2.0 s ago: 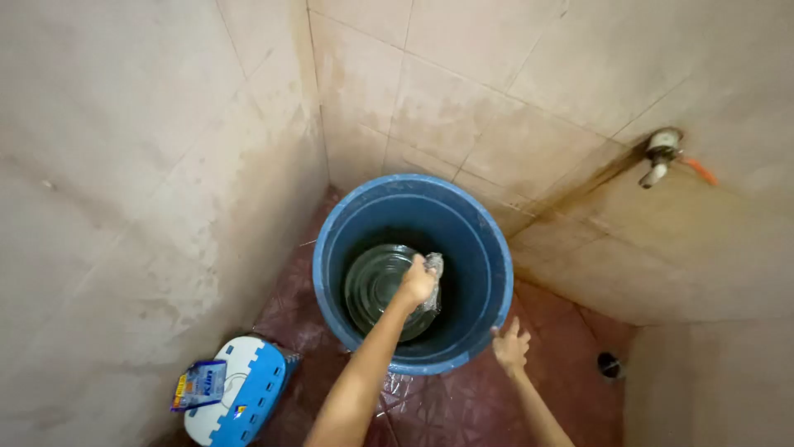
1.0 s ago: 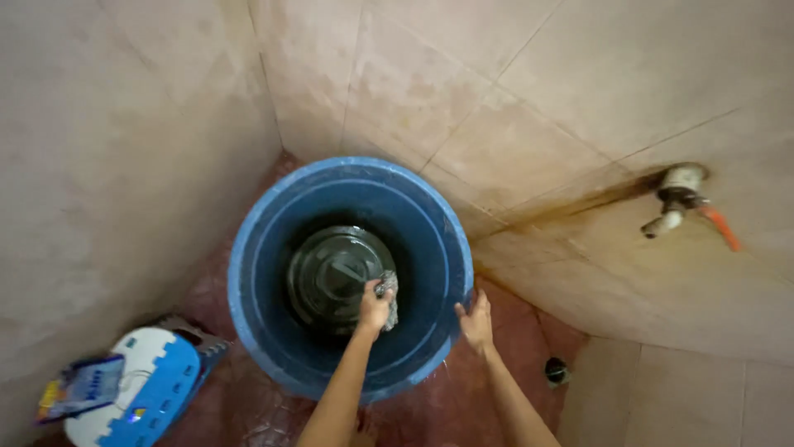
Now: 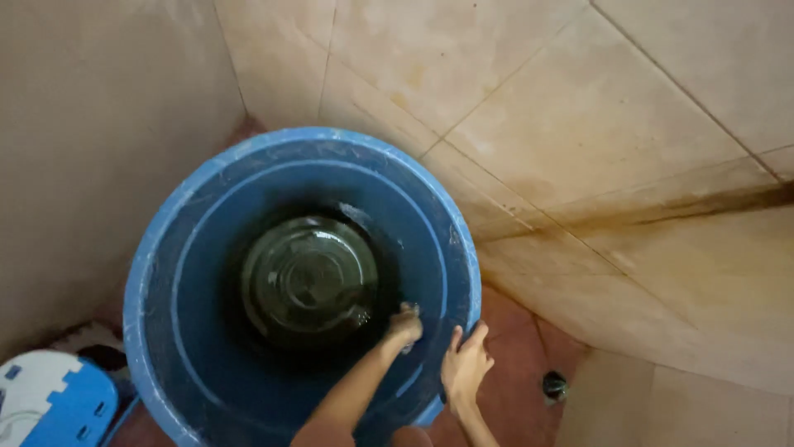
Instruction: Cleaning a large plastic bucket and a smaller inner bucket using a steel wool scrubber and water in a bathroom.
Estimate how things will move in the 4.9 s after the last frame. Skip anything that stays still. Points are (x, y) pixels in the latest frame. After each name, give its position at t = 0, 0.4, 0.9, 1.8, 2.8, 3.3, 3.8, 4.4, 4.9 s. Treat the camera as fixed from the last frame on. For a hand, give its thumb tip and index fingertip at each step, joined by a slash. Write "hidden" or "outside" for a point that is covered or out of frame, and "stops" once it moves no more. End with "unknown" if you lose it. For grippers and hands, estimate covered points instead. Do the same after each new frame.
steel wool scrubber: (408, 323) (394, 325) (393, 336) (375, 362) (395, 325) (525, 327) (525, 281) (490, 294) (462, 320)
left hand: (414, 296)/(408, 296) (405, 315)/(397, 309) (420, 277)/(412, 267) (384, 368)/(387, 349) (395, 305)/(404, 290) (526, 307)/(534, 287) (524, 254)/(521, 252) (482, 262)/(503, 274) (458, 292)/(467, 300)
right hand: (459, 327)/(477, 322) (459, 330)/(476, 326) (456, 330)/(474, 325) (458, 330)/(476, 324) (431, 379)/(438, 338) (747, 334)/(790, 254) (753, 310)/(760, 265) (776, 322)/(784, 263) (626, 323)/(635, 298)

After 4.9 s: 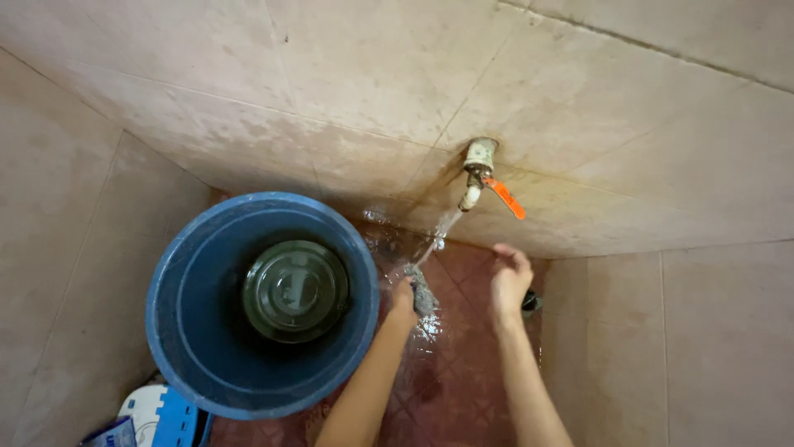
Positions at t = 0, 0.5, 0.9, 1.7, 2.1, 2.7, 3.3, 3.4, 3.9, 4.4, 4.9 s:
steel wool scrubber: (421, 292) (421, 289) (422, 285) (424, 282) (422, 276) (439, 271) (445, 273) (442, 275) (437, 264) (427, 250) (432, 232)
left hand: (411, 273)/(421, 277) (415, 273)/(410, 270) (415, 267)/(414, 266) (421, 257)/(426, 263) (411, 246)/(431, 259) (431, 240)/(447, 250) (434, 250)/(438, 243) (431, 254)/(434, 248) (429, 256)/(427, 247) (420, 242)/(417, 231) (422, 226)/(424, 216)
right hand: (504, 263)/(503, 244) (437, 226)/(425, 226) (425, 243)/(423, 232) (470, 252)/(462, 241) (456, 240)/(442, 237) (477, 276)/(473, 267) (464, 276)/(450, 270) (459, 276)/(446, 274) (446, 274)/(449, 263) (439, 261)/(447, 240) (445, 225)/(436, 217)

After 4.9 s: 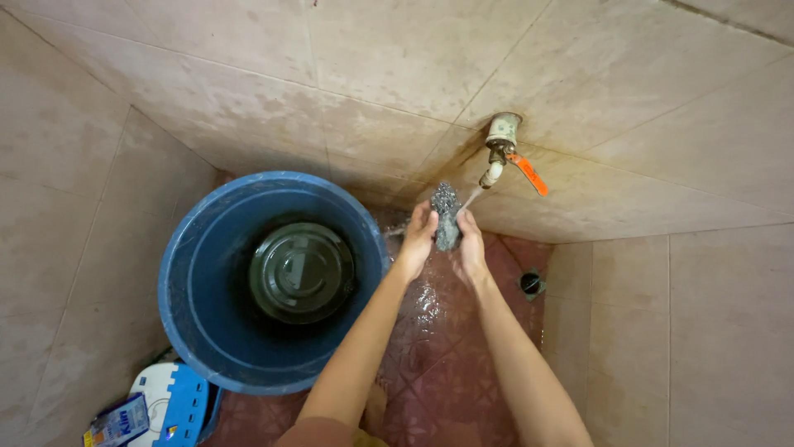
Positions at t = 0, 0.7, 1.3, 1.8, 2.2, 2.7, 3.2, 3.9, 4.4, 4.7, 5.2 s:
steel wool scrubber: (445, 217) (444, 198) (503, 243) (501, 246) (461, 241) (458, 239) (450, 229) (452, 219) (463, 207) (470, 204) (448, 208)
left hand: (435, 211)/(435, 200) (434, 205)/(430, 194) (444, 199)/(460, 215) (465, 216)/(473, 233) (434, 247)/(445, 250) (430, 260)/(433, 254) (430, 264)/(435, 257) (431, 263)/(435, 258) (430, 263)/(434, 258) (430, 257)/(434, 251) (428, 234)/(426, 225)
right hand: (459, 210)/(449, 201) (460, 185)/(442, 191) (521, 239)/(510, 230) (523, 243)/(509, 232) (477, 227)/(454, 221) (477, 227)/(456, 218) (470, 217)/(454, 210) (468, 202)/(447, 197) (479, 196)/(458, 189) (488, 194)/(467, 183) (470, 194)/(449, 190)

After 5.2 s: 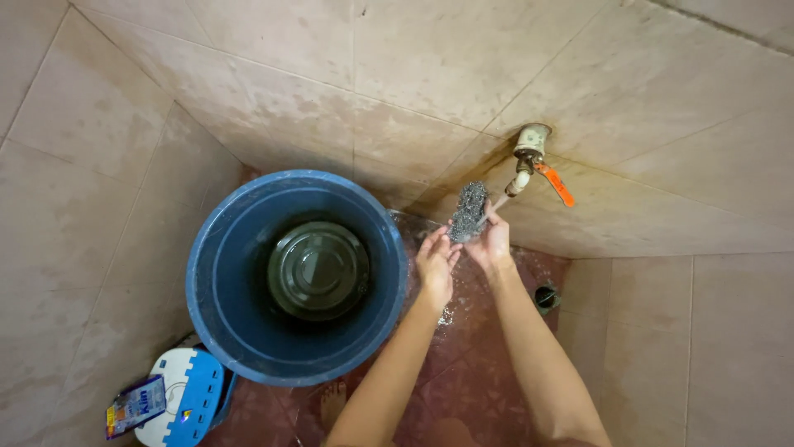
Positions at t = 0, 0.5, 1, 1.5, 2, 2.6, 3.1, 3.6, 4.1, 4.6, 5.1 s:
steel wool scrubber: (468, 212) (470, 208) (475, 215) (485, 215) (468, 231) (473, 229) (466, 231) (472, 244) (483, 228) (499, 240) (482, 221)
left hand: (445, 237)/(444, 229) (448, 235)/(442, 223) (453, 235)/(451, 226) (465, 231)/(463, 224) (470, 232)/(458, 220) (468, 231)/(453, 224) (448, 218)/(459, 222) (449, 224)/(472, 231) (460, 202)/(472, 209) (456, 191)/(479, 215) (464, 198)/(460, 199)
right hand: (491, 200)/(470, 195) (488, 200)/(471, 191) (495, 207)/(474, 199) (511, 204)/(489, 196) (486, 219)/(475, 216) (473, 221)/(473, 211) (474, 204)/(468, 214) (468, 202)/(471, 213) (493, 225)/(487, 212) (512, 214)/(502, 232) (501, 207)/(488, 201)

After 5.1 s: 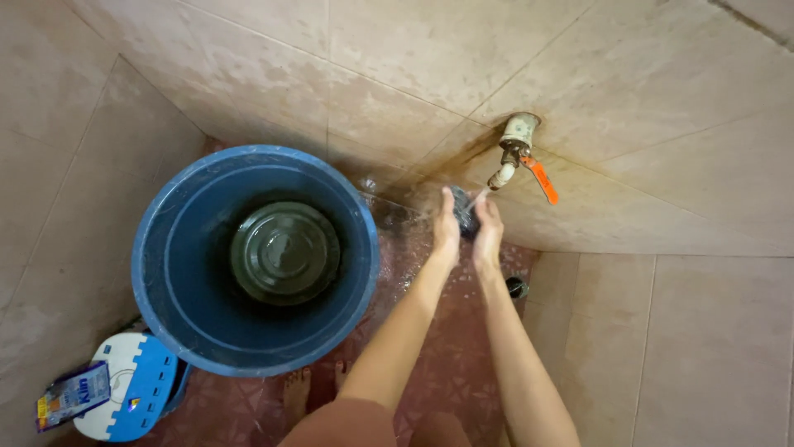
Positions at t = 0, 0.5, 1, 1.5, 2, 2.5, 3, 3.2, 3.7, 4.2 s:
steel wool scrubber: (464, 212) (464, 203) (464, 218) (467, 224) (466, 225) (458, 220) (448, 210) (459, 221) (461, 219) (469, 224)
left hand: (446, 188)/(443, 189) (437, 193)/(441, 208) (456, 192)/(460, 184) (433, 195)/(434, 205) (435, 183)/(449, 205) (424, 182)/(455, 181) (405, 217)/(429, 213) (405, 220)/(427, 215) (430, 223)/(441, 218) (430, 225)/(438, 218)
right hand: (484, 199)/(471, 193) (484, 193)/(477, 208) (491, 206)/(480, 201) (492, 225)/(491, 207) (481, 208)/(465, 214) (463, 202)/(460, 201) (465, 191)/(436, 187) (476, 198)/(448, 198) (476, 196)/(451, 207) (482, 207)/(457, 204)

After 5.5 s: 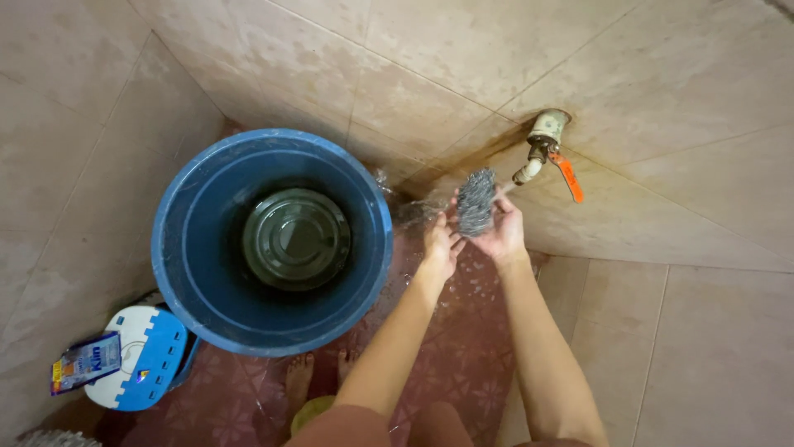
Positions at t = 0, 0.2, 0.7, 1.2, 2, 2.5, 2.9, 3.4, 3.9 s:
steel wool scrubber: (475, 204) (473, 208) (473, 203) (458, 210) (461, 212) (431, 214) (438, 215) (446, 224) (442, 232)
left hand: (442, 213)/(458, 212) (440, 208)/(457, 217) (438, 208)/(455, 206) (443, 182)/(468, 200) (443, 185)/(464, 194) (406, 193)/(435, 198) (406, 196)/(441, 197) (429, 194)/(461, 209) (438, 199)/(459, 227)
right hand: (493, 195)/(467, 184) (488, 178)/(458, 188) (485, 174)/(464, 171) (472, 219)/(475, 197) (487, 200)/(479, 190) (476, 179)/(465, 160) (483, 184)/(473, 177) (476, 182)/(470, 172) (485, 156)/(478, 190)

